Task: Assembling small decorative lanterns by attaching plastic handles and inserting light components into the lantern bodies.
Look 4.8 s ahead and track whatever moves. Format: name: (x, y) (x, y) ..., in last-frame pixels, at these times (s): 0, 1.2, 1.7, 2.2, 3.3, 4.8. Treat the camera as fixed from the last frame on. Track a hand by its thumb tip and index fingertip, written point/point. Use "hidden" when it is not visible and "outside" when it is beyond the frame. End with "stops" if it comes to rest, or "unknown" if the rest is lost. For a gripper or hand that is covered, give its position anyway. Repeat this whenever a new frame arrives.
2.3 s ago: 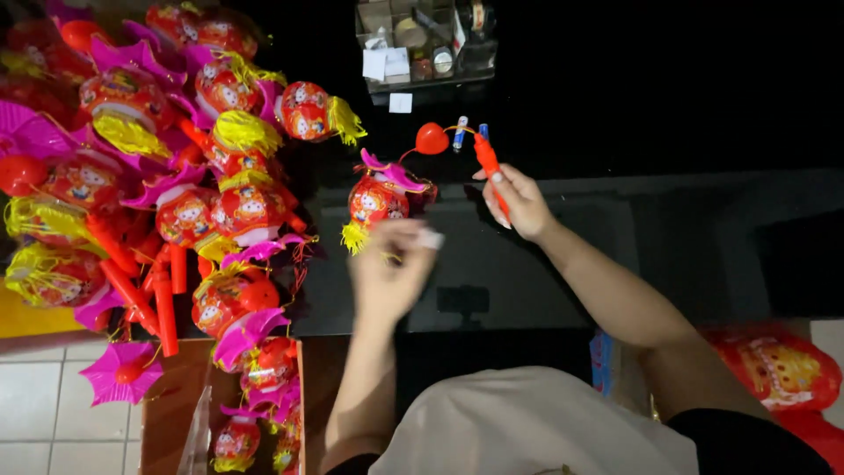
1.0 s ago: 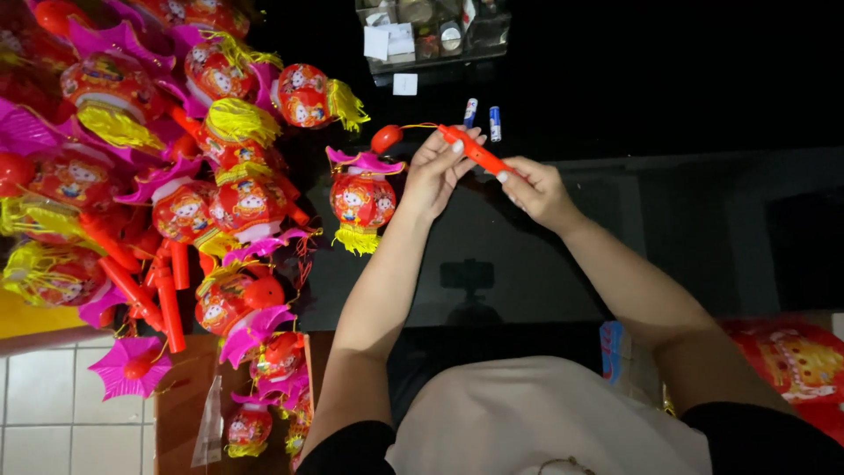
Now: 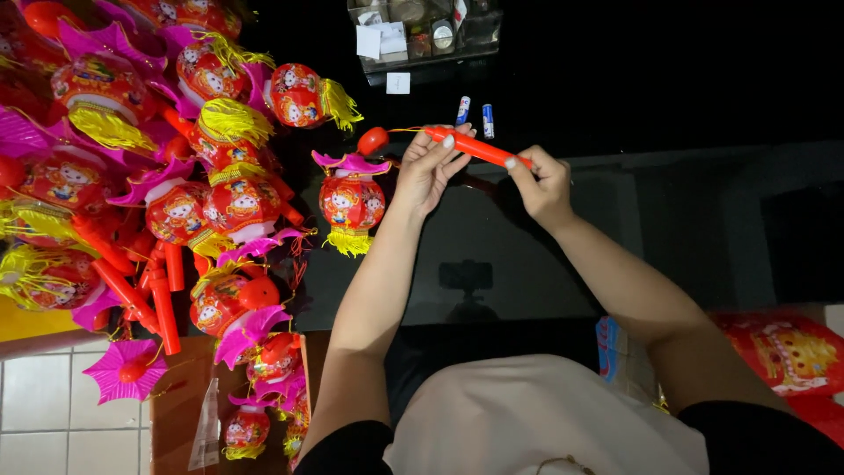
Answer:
red plastic lantern handle tube: (491, 153) (496, 157) (496, 159) (468, 150) (453, 155) (459, 149)
blue and white AA battery: (463, 111) (463, 111) (463, 111) (463, 111) hidden (499, 130)
left hand: (452, 140)/(451, 127) (455, 138)/(454, 129) (454, 137)/(452, 130) (464, 143)/(449, 138) (456, 139)/(443, 142) (467, 144)/(445, 148)
right hand: (509, 160)/(510, 170) (495, 168)/(502, 148) (496, 168)/(506, 155) (475, 177)/(478, 145) (470, 148)/(475, 114) (496, 103)/(487, 99)

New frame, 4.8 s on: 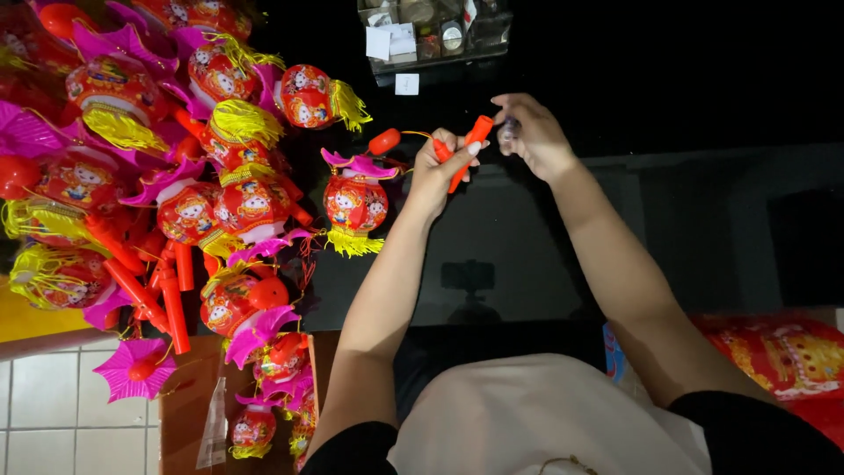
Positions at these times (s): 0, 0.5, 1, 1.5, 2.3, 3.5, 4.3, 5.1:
red plastic lantern handle tube: (468, 152) (470, 152) (475, 150) (474, 146) (486, 163) (490, 163) (487, 169) (500, 178)
red handle cap with cord: (440, 149) (442, 150) (445, 150) (443, 141) (452, 136) (460, 137) (453, 142) (464, 143)
blue and white AA battery: (508, 132) (503, 108) hidden hidden hidden hidden hidden hidden
blue and white AA battery: hidden hidden (502, 114) (487, 102) hidden hidden hidden hidden
left hand: (476, 147)/(454, 150) (478, 150)/(454, 153) (480, 153)/(454, 154) (464, 142)/(455, 141) (468, 131)/(474, 128) (474, 146)/(467, 128) (472, 146)/(465, 123) (473, 151)/(475, 133)
right hand: (505, 105)/(495, 101) (505, 104)/(515, 81) (495, 114)/(509, 104) (482, 114)/(471, 118) (481, 166)/(477, 148) (482, 175)/(490, 157) (480, 174)/(478, 160) (494, 160)/(476, 166)

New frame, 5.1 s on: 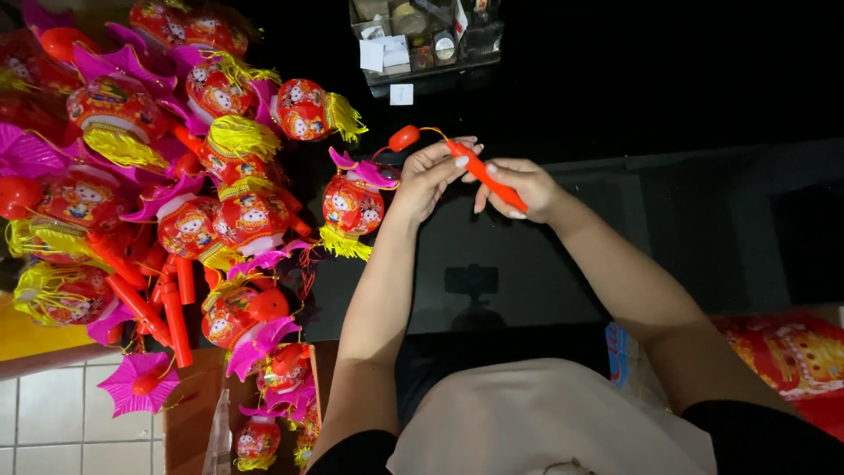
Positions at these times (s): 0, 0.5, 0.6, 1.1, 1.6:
right hand: (489, 166)/(472, 173) (487, 168)/(469, 166) (493, 162)/(469, 166) (482, 177)/(481, 157) (484, 170)/(479, 171)

